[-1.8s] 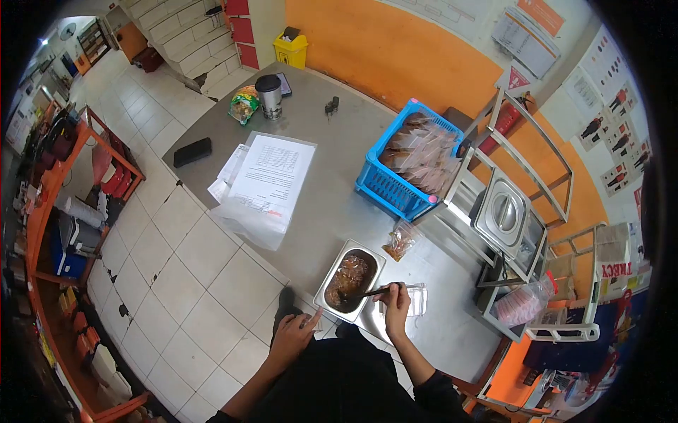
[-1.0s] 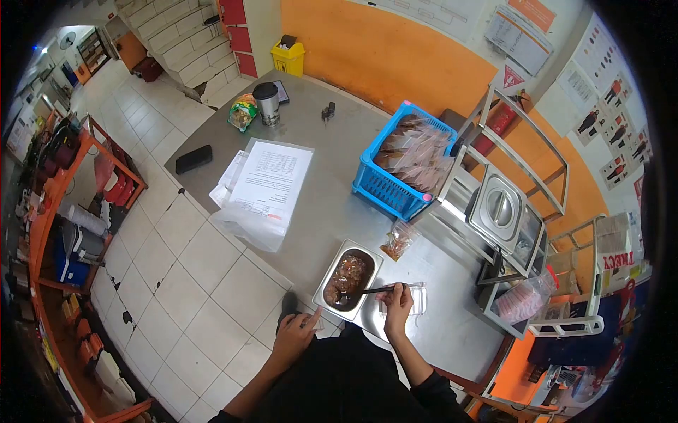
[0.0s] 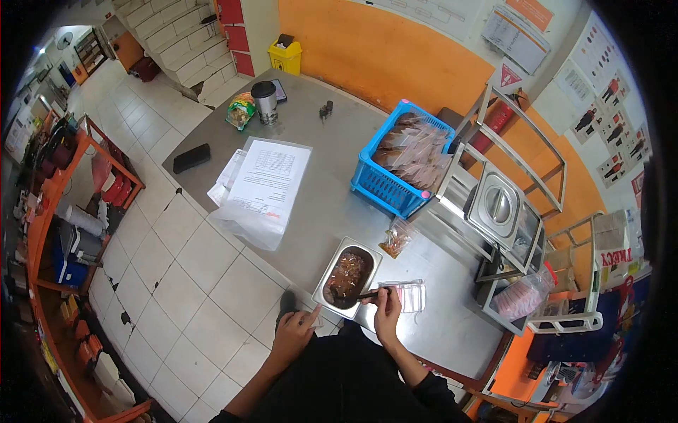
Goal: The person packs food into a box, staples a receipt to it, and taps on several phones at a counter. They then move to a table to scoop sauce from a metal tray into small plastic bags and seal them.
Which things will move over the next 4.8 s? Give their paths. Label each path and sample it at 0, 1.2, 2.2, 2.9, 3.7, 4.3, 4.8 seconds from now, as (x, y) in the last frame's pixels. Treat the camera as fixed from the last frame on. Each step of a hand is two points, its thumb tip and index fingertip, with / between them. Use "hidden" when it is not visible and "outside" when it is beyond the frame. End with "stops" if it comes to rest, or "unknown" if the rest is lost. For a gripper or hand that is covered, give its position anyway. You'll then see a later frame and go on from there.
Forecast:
black sauce ladle: (362, 296) (370, 294) (371, 291) (370, 299) (379, 286) (380, 283) (369, 301)
small clear zip bag: (312, 321) (308, 318) (300, 311) (292, 311) (295, 308) (295, 305) (290, 301)
left hand: (314, 329)/(320, 307) (310, 327)/(315, 307) (302, 316)/(300, 298) (298, 313)/(290, 293) (298, 311)/(291, 295) (300, 308)/(291, 290) (302, 301)/(290, 285)
right hand: (382, 290)/(376, 292) (404, 288)/(397, 291) (406, 294)/(399, 295) (399, 291)/(393, 291) (414, 285)/(409, 288) (412, 283)/(407, 283) (403, 295)/(396, 296)

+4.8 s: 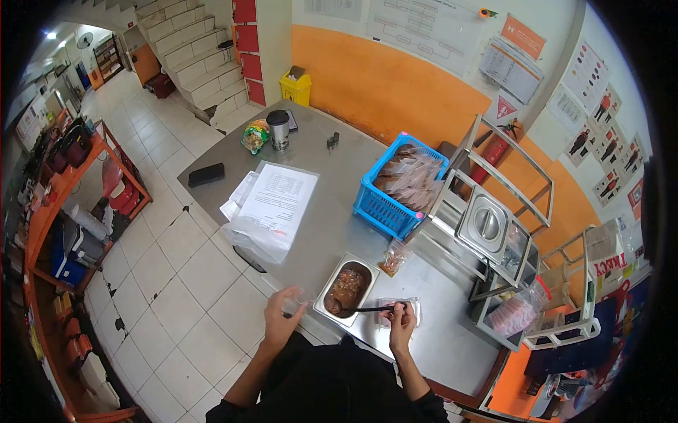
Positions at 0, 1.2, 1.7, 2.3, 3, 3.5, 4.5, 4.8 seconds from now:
black sauce ladle: (367, 310) (397, 241) (401, 243) (386, 274) (396, 267) (396, 272) (370, 281) (345, 276)
small clear zip bag: (293, 304) (331, 272) (345, 274) (348, 277) (352, 273) (353, 274) (340, 267) (358, 264)
left hand: (305, 305)/(295, 289) (337, 285)/(324, 264) (351, 288)/(337, 259) (354, 290)/(341, 262) (357, 284)/(346, 255) (360, 282)/(349, 253) (348, 274)/(334, 247) (364, 267)/(348, 237)
right hand: (398, 304)/(392, 306) (448, 244)/(439, 247) (452, 239)/(443, 244) (387, 316)/(387, 315) (401, 302)/(401, 300) (410, 303)/(402, 307) (405, 281)/(404, 278) (381, 266)/(382, 252)

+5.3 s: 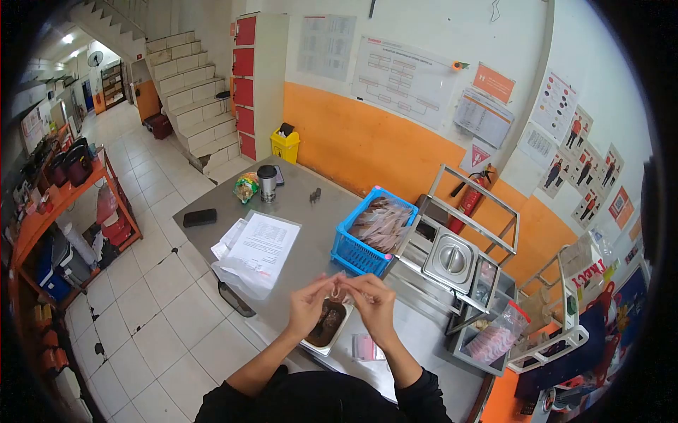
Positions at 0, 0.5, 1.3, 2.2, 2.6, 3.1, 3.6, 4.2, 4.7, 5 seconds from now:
small clear zip bag: (336, 291) (335, 297) (337, 291) (352, 285) (373, 298) (366, 299) stops
small clear zip bag: hidden hidden hidden hidden hidden hidden hidden (377, 344) (386, 332) (360, 331)
left hand: (328, 283)/(335, 274) (329, 284)/(339, 279) (326, 283)/(331, 281) (348, 275)/(350, 274) (368, 292)/(360, 261) (324, 302)/(309, 267) (329, 313)/(320, 285) (377, 359)/(382, 352) (389, 330)/(389, 325) (359, 325)/(359, 320)
right hand: (346, 289)/(345, 278) (346, 293)/(344, 288) (351, 288)/(351, 283) (359, 277)/(359, 273) (377, 300)/(378, 296) (401, 321)/(406, 313) (375, 350)/(387, 337) (396, 343)/(407, 335) (393, 332)/(405, 319) (360, 335)/(366, 327)

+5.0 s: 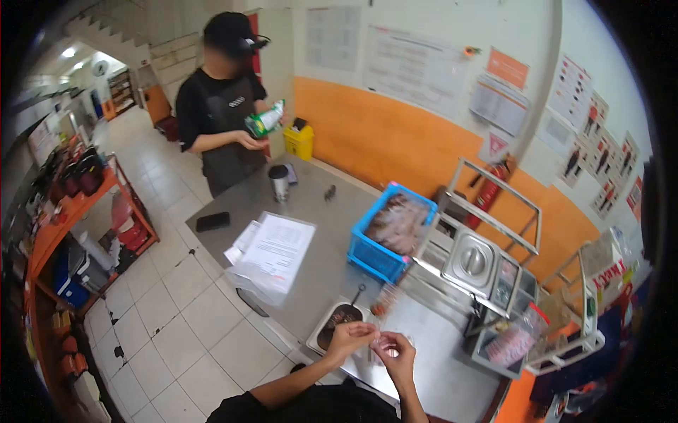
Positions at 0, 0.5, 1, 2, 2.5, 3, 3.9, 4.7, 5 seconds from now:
black sauce ladle: (353, 304) (353, 304) (353, 304) (343, 316) (331, 338) (340, 333) (346, 330) (353, 334) (336, 337)
small clear zip bag: (375, 341) (356, 340) (350, 342) (292, 336) (274, 334) (279, 339) (303, 352) (310, 365) (310, 366)
left hand: (374, 335)/(375, 329) (355, 341)/(356, 334) (346, 337)/(345, 333) (305, 336)/(301, 330) (282, 337)/(281, 332) (290, 343)/(287, 339) (307, 360)/(309, 339) (310, 376)/(313, 349) (310, 376)/(313, 349)
right hand: (374, 345)/(381, 337) (354, 344)/(356, 340) (357, 338)/(361, 339) (358, 289)/(365, 290) (340, 349)/(339, 344) (346, 352)/(342, 348) (355, 341)/(354, 336) (372, 338)/(368, 339) (349, 348)/(346, 347)

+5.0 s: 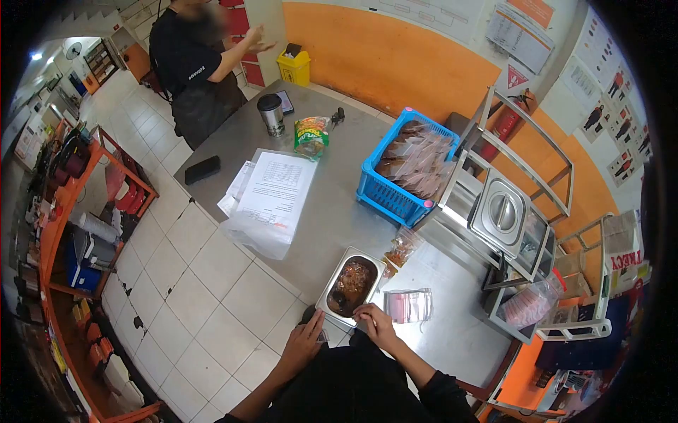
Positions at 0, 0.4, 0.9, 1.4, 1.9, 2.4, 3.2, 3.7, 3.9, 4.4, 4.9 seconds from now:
black sauce ladle: (349, 307) (367, 296) (357, 302) (368, 297) (376, 296) (357, 308) (370, 296) (369, 300) (356, 306) (368, 299) (372, 296)
right hand: (363, 313)/(360, 312) (400, 284)/(391, 289) (381, 297)/(376, 299) (403, 287)/(394, 291) (410, 286)/(402, 289) (378, 304)/(371, 304) (406, 290)/(397, 292) (391, 296)/(384, 296) (376, 302)/(370, 303) (399, 292)/(390, 295) (407, 290)/(398, 292)

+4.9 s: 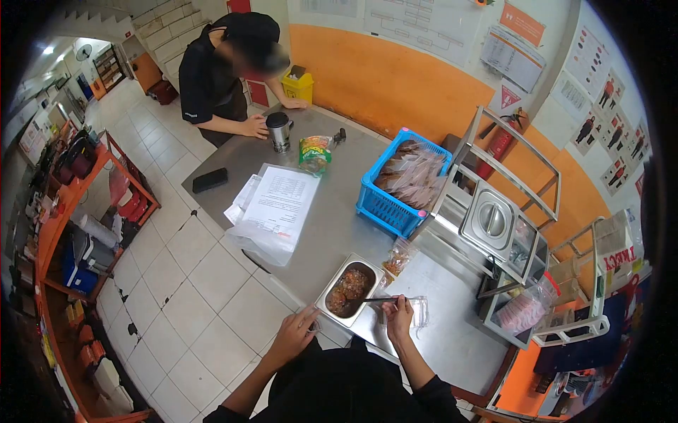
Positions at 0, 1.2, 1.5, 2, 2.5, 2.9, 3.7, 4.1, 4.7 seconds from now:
black sauce ladle: (370, 300) (360, 304) (365, 300) (374, 301) (367, 312) (367, 307) (370, 306) (366, 319) (373, 305)
small clear zip bag: (311, 326) (314, 327) (314, 327) (302, 321) (296, 319) (292, 318) (286, 317) (288, 319) (291, 313)
left hand: (314, 333)/(319, 311) (314, 336)/(319, 312) (314, 336)/(320, 312) (311, 329)/(309, 316) (306, 323)/(302, 318) (301, 319)/(295, 317) (292, 317)/(289, 313) (296, 318)/(291, 314) (302, 319)/(287, 307)
right hand: (403, 295)/(395, 297) (385, 294)/(377, 299) (397, 291)/(388, 296) (407, 295)/(399, 298) (403, 306)/(395, 309) (402, 300)/(394, 303) (408, 305)/(399, 305) (405, 315)/(395, 318) (406, 304)/(401, 305)

